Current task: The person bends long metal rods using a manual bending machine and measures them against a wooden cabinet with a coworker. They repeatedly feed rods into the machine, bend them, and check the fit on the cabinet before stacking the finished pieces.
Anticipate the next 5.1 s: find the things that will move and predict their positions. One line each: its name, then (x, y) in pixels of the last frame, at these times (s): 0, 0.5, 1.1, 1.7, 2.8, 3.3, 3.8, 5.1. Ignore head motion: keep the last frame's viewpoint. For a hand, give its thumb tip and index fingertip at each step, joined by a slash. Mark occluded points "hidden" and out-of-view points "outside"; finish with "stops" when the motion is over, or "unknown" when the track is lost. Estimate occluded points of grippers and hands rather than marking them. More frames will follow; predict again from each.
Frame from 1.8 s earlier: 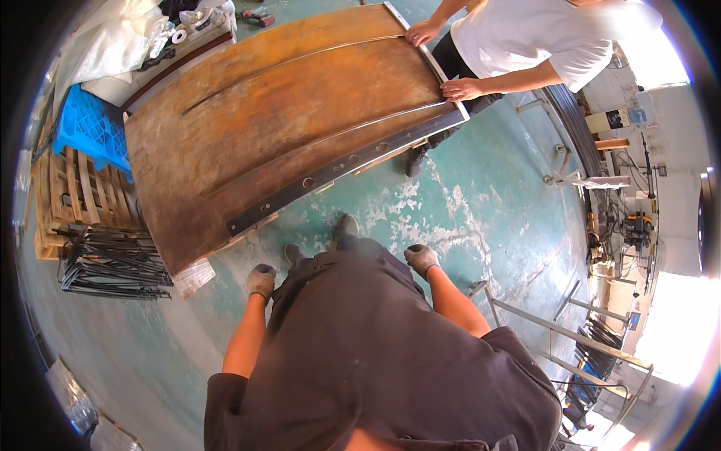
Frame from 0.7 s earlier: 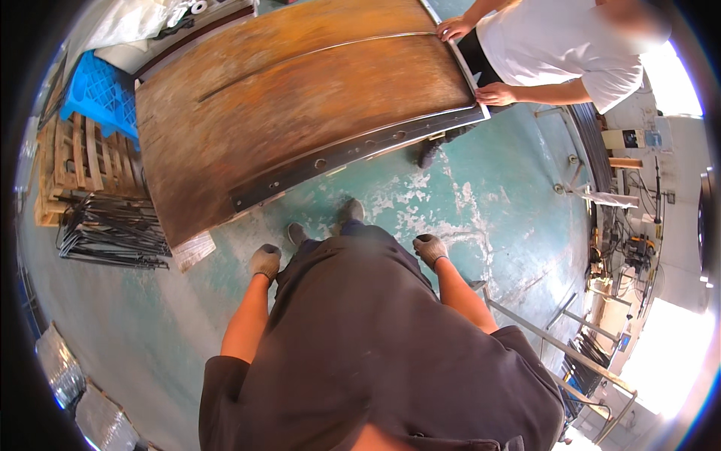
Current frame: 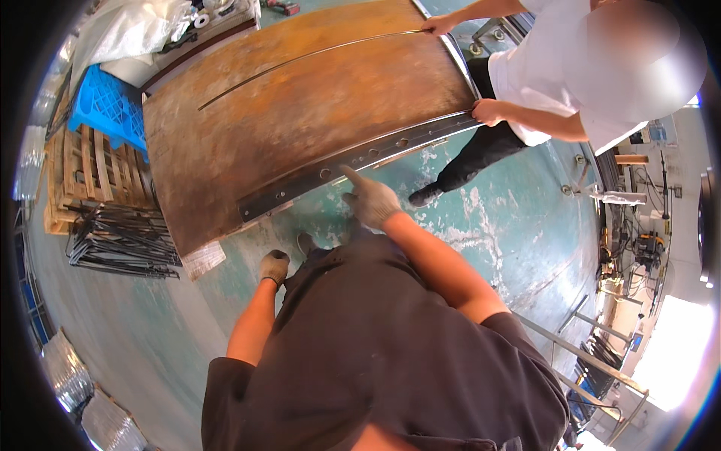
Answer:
U-shaped bent metal rod: (462, 68) (462, 68) (462, 68) (462, 68) (462, 68) (462, 68) (462, 68) (454, 123)
left hand: (286, 256)/(284, 256) (286, 271)/(284, 271) (262, 283)/(261, 282) (257, 273)/(256, 271) (259, 282)/(256, 278) (260, 282)/(257, 279) (261, 278)/(259, 275) (397, 133)/(394, 120)
right hand: (353, 201)/(350, 186) (406, 271)/(410, 266) (382, 288)/(385, 285) (381, 331)/(382, 331) (368, 330)/(368, 330) (368, 327)/(367, 327) (366, 324)/(365, 322) (463, 128)/(464, 124)

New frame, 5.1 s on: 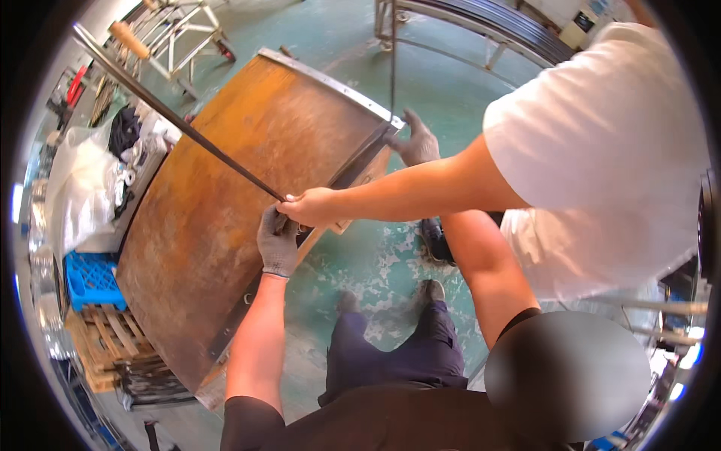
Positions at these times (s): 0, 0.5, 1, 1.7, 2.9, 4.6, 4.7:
U-shaped bent metal rod: (349, 163) (353, 167) (341, 172) (340, 172) (319, 191) (326, 179) (324, 180)
left hand: (296, 215)/(286, 203) (306, 212)/(303, 205) (278, 205)/(269, 199) (270, 211)/(264, 206) (260, 217)/(255, 212) (265, 214)/(260, 210) (267, 212)/(261, 208)
right hand: (372, 158)/(377, 150) (363, 123)/(362, 111) (382, 108)/(379, 106) (380, 118)/(366, 113) (374, 116)/(360, 114) (375, 116)/(368, 103) (374, 116)/(367, 104)

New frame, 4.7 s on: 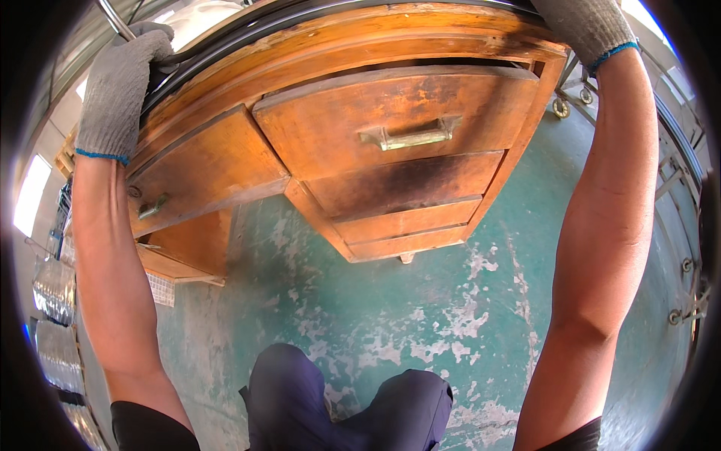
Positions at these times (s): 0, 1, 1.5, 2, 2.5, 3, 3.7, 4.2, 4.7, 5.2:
U-shaped bent metal rod: (270, 9) (379, 3) (361, 4) (359, 5) hidden hidden hidden hidden hidden hidden
right hand: (502, 20)/outside (453, 10)/outside outside outside unknown

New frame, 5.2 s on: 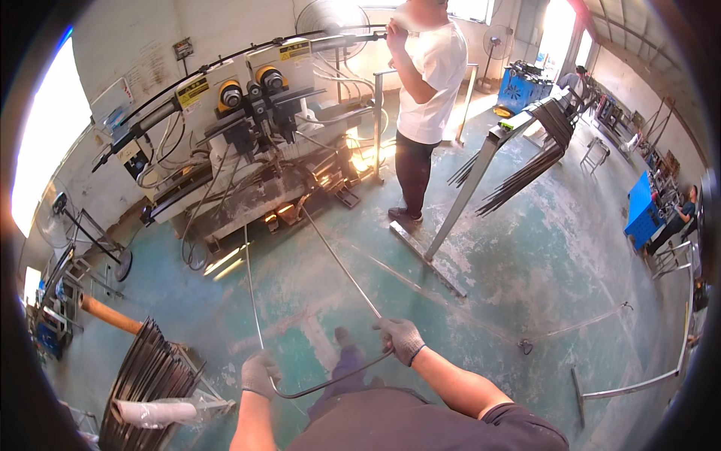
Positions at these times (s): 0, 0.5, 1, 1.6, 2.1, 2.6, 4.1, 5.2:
U-shaped bent metal rod: (338, 379) (354, 277) (339, 230) (320, 220) (350, 221) (428, 215) (516, 117) (496, 117)
left hand: (267, 350)/(270, 353) (305, 270)/(305, 275) (288, 218)/(287, 216) (274, 203)/(277, 200) (328, 256)/(331, 258) (383, 249)/(378, 251) (499, 104)/(496, 104) (495, 109)/(496, 104)
right hand: (381, 321)/(375, 327) (387, 238)/(389, 247) (297, 124)/(292, 117) (349, 223)/(352, 225) (364, 190)/(365, 193) (435, 161)/(435, 160) (527, 98)/(527, 98) (520, 99)/(517, 97)

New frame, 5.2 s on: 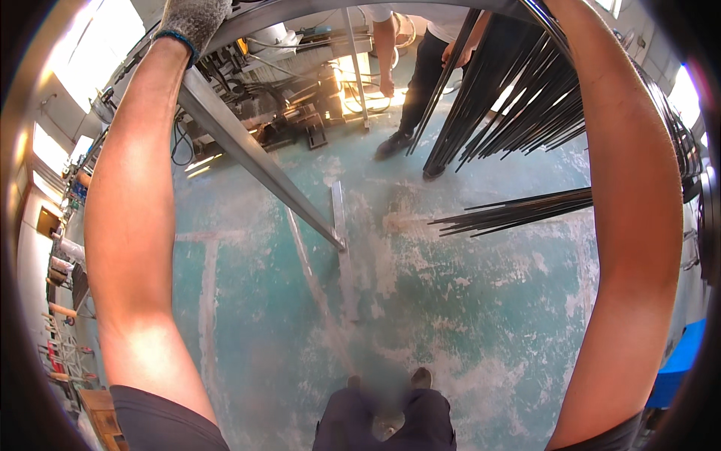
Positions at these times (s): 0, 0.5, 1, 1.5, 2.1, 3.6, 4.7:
U-shaped bent metal rod: (257, 3) outside outside outside outside (375, 26) hidden
left hand: outside outside outside outside outside (251, 3)/(249, 8) (272, 401)/(273, 396)
right hand: outside outside outside outside outside outside (216, 41)/outside

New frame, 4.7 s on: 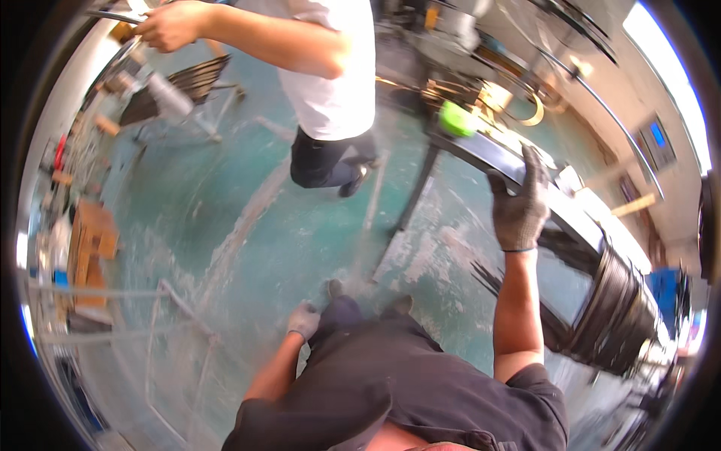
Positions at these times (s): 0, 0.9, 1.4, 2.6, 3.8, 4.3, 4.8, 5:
left hand: (318, 316)/(316, 312) (235, 265)/(239, 261) (180, 245)/(182, 246) (127, 216)/(129, 218) (103, 243)/(105, 246) (98, 276)/(101, 279) (102, 282)/(105, 283) (94, 295)/(97, 296)
right hand: (495, 172)/(528, 148) (367, 90)/(377, 71) (152, 158)/(147, 153) (123, 154)/(123, 153) (91, 223)/(92, 223) (90, 244)/(91, 244) (92, 264)/(93, 264) (91, 277)/(92, 277)

